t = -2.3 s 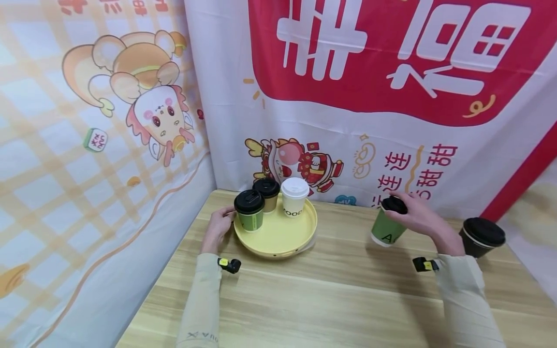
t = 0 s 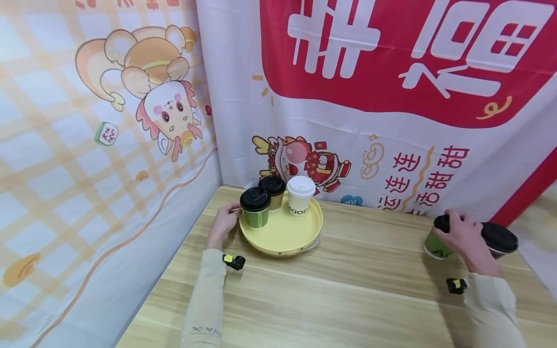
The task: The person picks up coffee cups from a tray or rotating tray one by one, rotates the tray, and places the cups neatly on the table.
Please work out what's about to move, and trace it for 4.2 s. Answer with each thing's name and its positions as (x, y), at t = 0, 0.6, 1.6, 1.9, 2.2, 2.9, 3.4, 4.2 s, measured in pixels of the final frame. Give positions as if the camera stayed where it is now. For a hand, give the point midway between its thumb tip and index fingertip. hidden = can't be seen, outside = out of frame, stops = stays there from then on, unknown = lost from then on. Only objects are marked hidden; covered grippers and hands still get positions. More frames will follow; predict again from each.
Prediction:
left hand: (238, 206) (238, 206) (238, 206) (239, 206) (239, 206) (238, 206) (238, 207) (227, 192)
right hand: (435, 221) (422, 197) (366, 202) (352, 205) (338, 207) (319, 218) stops

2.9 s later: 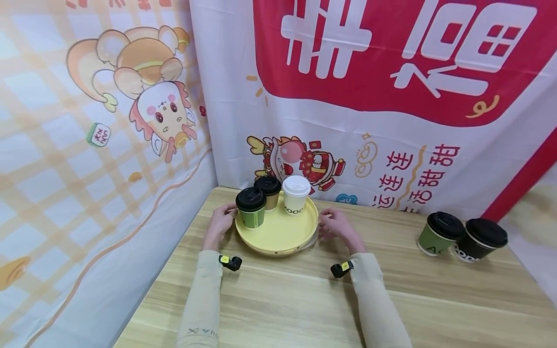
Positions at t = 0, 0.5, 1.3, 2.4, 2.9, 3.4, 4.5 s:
left hand: (234, 207) (234, 207) (222, 192) (245, 220) (256, 240) (255, 247) (249, 241)

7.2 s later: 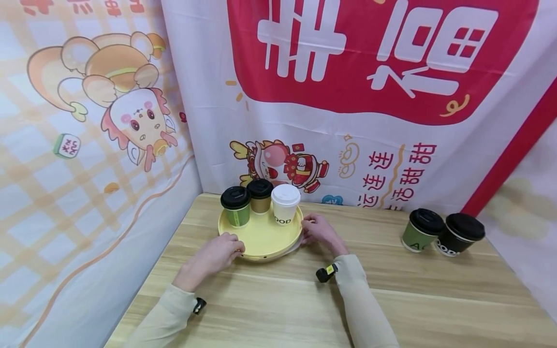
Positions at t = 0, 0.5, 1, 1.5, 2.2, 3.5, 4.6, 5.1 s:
left hand: (238, 254) (241, 254) (240, 254) (240, 254) (252, 253) (244, 256) (263, 248) (263, 255)

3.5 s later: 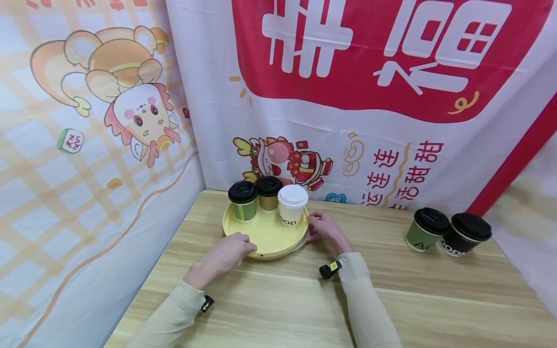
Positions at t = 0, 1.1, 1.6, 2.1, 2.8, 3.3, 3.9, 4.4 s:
left hand: (247, 253) (266, 245) (266, 253) (254, 252) (266, 250) (267, 253) (263, 250) (240, 215)

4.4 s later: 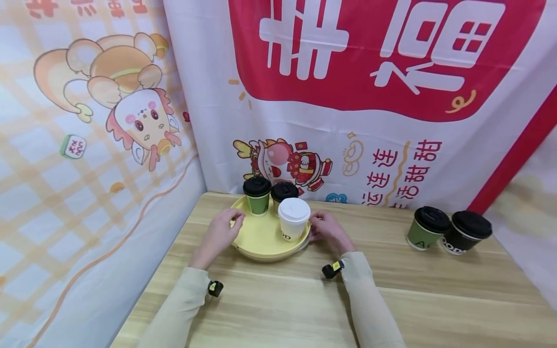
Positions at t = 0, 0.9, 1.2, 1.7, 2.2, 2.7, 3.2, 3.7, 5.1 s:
left hand: (240, 217) (222, 213) stops
right hand: (305, 220) (304, 221) (304, 221) (311, 217) (313, 205) (310, 194) (282, 201) (272, 210) (277, 210)

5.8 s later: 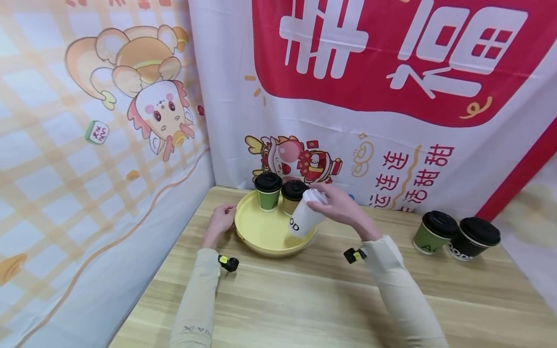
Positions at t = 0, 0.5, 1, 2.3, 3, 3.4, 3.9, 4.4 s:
white coffee cup with white lid: (308, 213) (338, 209) (364, 217) (398, 224) stops
right hand: (305, 195) (340, 190) (365, 198) (387, 207) (388, 205) (381, 193) (365, 189) (342, 201)

